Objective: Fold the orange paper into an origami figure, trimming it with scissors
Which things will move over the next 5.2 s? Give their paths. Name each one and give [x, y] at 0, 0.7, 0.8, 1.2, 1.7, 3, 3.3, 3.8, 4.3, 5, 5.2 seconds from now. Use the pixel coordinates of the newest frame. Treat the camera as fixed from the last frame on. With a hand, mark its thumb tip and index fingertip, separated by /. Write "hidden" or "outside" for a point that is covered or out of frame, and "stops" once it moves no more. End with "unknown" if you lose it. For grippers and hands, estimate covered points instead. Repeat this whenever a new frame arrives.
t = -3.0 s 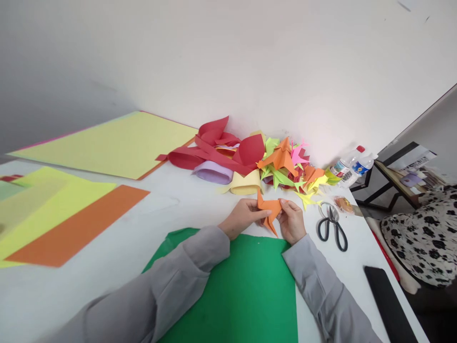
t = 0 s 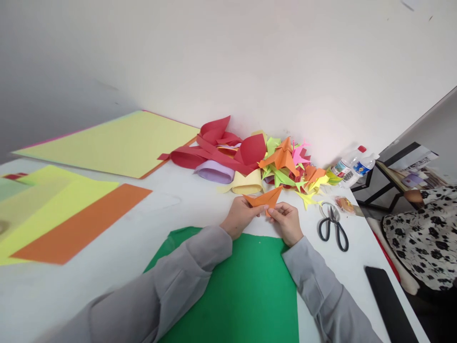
orange origami figure: [268, 199] [267, 198] [267, 198] [267, 198] [266, 197] [274, 209] [272, 210] [270, 212] [272, 210] [270, 200] [270, 198]
left hand: [270, 206]/[263, 210] [269, 205]/[258, 212] [269, 206]/[260, 213] [268, 206]/[259, 212] [269, 204]/[260, 212] [271, 204]/[269, 214] [269, 205]/[263, 213] [263, 194]/[265, 201] [271, 206]/[269, 209] [267, 200]/[266, 204] [267, 199]/[267, 202]
right hand: [267, 209]/[271, 211] [264, 213]/[268, 211] [265, 212]/[269, 211] [264, 213]/[267, 210] [267, 210]/[270, 212] [287, 198]/[286, 206] [285, 198]/[284, 207] [283, 199]/[282, 209] [285, 198]/[283, 208] [284, 202]/[273, 201] [276, 206]/[272, 196]

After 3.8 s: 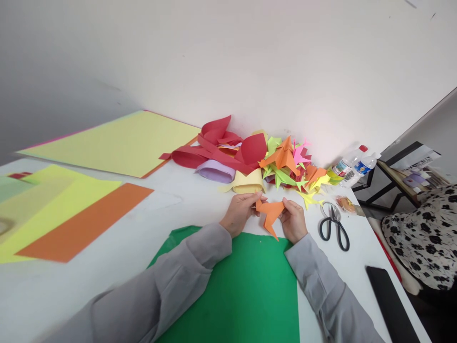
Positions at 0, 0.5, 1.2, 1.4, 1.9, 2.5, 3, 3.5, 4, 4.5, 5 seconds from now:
orange origami figure: [271, 212] [273, 210] [271, 199] [270, 198] [270, 198] [268, 203] [267, 204] [268, 205] [267, 208] stops
left hand: [264, 193]/[266, 200] [271, 206]/[270, 208] [268, 199]/[267, 203] [268, 198]/[268, 201] [261, 189]/[267, 198] [269, 202]/[270, 203] [267, 197]/[269, 202] [271, 204]/[268, 204] [267, 197]/[266, 205] [260, 187]/[261, 201] [257, 188]/[259, 192]
right hand: [284, 199]/[283, 208] [286, 197]/[284, 207] [285, 201]/[274, 200] [277, 206]/[273, 195] [273, 208]/[267, 203] [271, 208]/[280, 200] [271, 207]/[276, 199] [271, 209]/[273, 206] [267, 211]/[273, 217] [267, 212]/[277, 218] [270, 214]/[276, 216]

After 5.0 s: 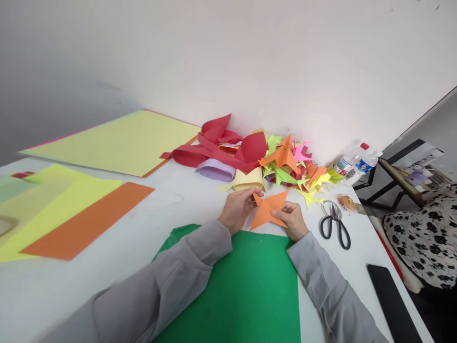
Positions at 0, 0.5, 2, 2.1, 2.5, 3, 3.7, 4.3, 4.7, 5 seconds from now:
orange origami figure: [269, 208] [272, 207] [272, 213] [272, 212] [272, 210] [272, 209] [273, 205] [270, 200] stops
left hand: [257, 187]/[260, 191] [274, 207]/[273, 207] [276, 211]/[272, 215] [275, 211]/[272, 214] [275, 209]/[271, 211] [274, 208]/[273, 208] [275, 211]/[274, 207] [272, 205]/[269, 201] [273, 206]/[270, 207] [273, 209]/[269, 210]
right hand: [271, 212]/[277, 214] [273, 207]/[272, 205] [283, 198]/[279, 204] [286, 196]/[279, 203] [295, 195]/[278, 202] [285, 197]/[282, 209] [276, 201]/[282, 213] [267, 209]/[273, 220] [269, 206]/[274, 218] [272, 205]/[276, 215]

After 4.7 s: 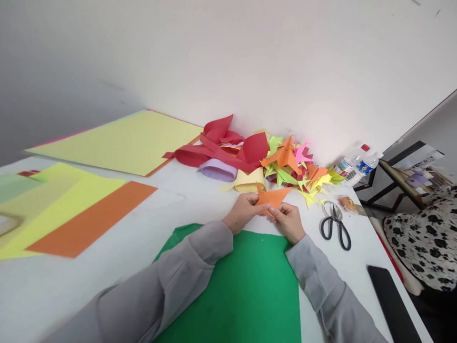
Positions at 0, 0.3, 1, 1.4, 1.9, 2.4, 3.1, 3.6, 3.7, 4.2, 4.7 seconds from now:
orange origami figure: [272, 199] [272, 197] [273, 197] [269, 193] [262, 188] [263, 190] [271, 196] [271, 198] [271, 198] [279, 192] [282, 191]
left hand: [274, 207]/[271, 207] [273, 210]/[269, 210] [275, 209]/[270, 211] [270, 204]/[266, 206] [268, 198]/[261, 203] [269, 199]/[262, 203] [273, 208]/[268, 210] [273, 210]/[266, 213] [272, 210]/[266, 213] [271, 202]/[267, 204] [268, 195]/[261, 203]
right hand: [270, 207]/[274, 218] [273, 205]/[276, 216] [273, 205]/[276, 217] [272, 206]/[270, 211] [280, 200]/[278, 211] [286, 198]/[277, 211] [276, 202]/[276, 211] [272, 206]/[278, 214] [273, 205]/[279, 214] [283, 199]/[285, 210] [286, 197]/[288, 208]

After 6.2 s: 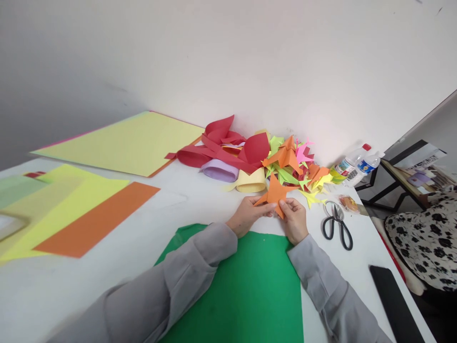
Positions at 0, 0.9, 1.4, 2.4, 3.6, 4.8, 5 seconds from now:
orange origami figure: [276, 193] [267, 188] [264, 186] [261, 182] [263, 184] [270, 179] [270, 179]
black-handled scissors: [337, 224] [337, 224] [337, 224] [337, 224] [306, 218] [284, 238] [285, 237]
left hand: [277, 205]/[277, 205] [270, 197]/[267, 200] [269, 195]/[266, 191] [266, 191]/[263, 186] [268, 193]/[265, 188] [273, 188]/[274, 186] [273, 189]/[274, 186]
right hand: [281, 201]/[281, 204] [267, 212]/[269, 212] [269, 211]/[270, 208] [314, 211]/[314, 210] [305, 222]/[305, 216] [283, 238]/[274, 241] [282, 237]/[272, 239]

